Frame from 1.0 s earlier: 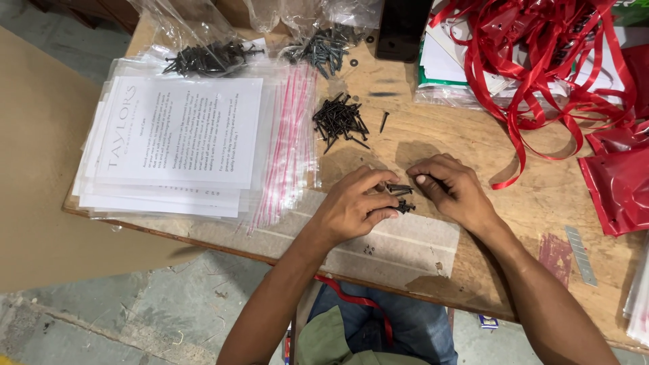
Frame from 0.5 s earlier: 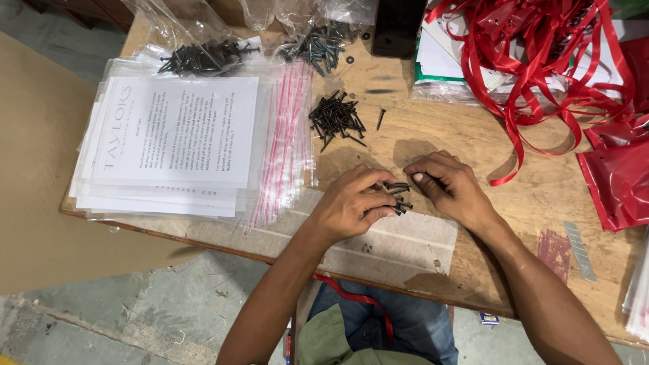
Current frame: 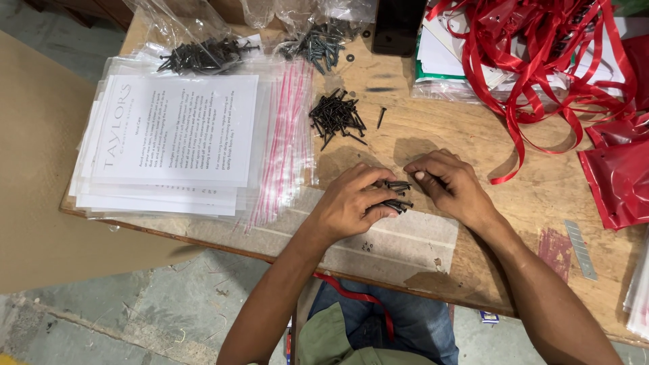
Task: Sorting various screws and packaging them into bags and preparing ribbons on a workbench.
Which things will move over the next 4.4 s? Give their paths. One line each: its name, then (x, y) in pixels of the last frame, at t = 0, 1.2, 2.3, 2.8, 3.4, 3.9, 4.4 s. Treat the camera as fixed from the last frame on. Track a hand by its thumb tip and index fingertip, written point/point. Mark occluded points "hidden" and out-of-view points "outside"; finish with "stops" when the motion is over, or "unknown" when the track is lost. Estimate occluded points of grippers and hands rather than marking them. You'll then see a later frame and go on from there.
single black screw: (381, 117) (349, 138) (409, 177) hidden hidden hidden hidden
single black screw: hidden hidden (359, 122) (359, 122) (357, 124) (364, 118) (377, 125)
left hand: (395, 219)/(395, 197) (394, 216)/(400, 203) (398, 216)/(398, 178) (399, 216)/(400, 172) stops
right hand: (416, 176)/(409, 168) (357, 146)/(357, 135) (410, 181)/(407, 169) (407, 194)/(403, 180) (363, 135)/(362, 120) (379, 118)/(375, 108) (383, 129)/(380, 116)

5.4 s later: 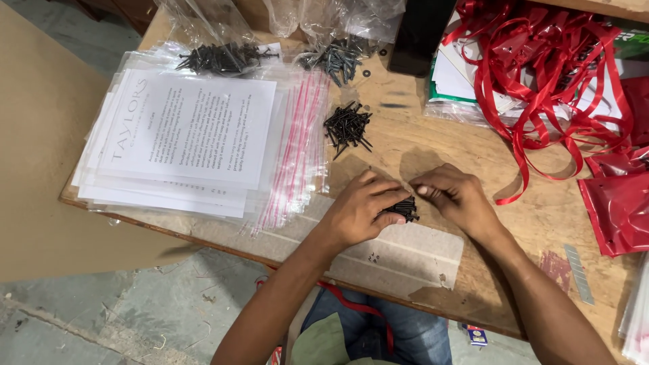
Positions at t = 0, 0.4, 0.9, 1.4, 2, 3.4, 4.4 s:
small bunch of black screws: (404, 209) (403, 206) (401, 204) (400, 203) (398, 203) (473, 223) (468, 222)
single black screw: (366, 145) (366, 145) (364, 139) (371, 137) (409, 179) hidden hidden
left hand: (405, 225)/(406, 194) (402, 223)/(404, 199) (401, 219)/(402, 196) (400, 219)/(402, 196) (402, 220)/(397, 185) (398, 199)/(399, 174) (233, 284)/(230, 276)
right hand: (419, 195)/(413, 183) (415, 172)/(411, 165) (370, 146)/(372, 140) (377, 133)/(376, 131) (420, 177)/(419, 174) (466, 235)/(479, 198) (471, 234)/(468, 212)

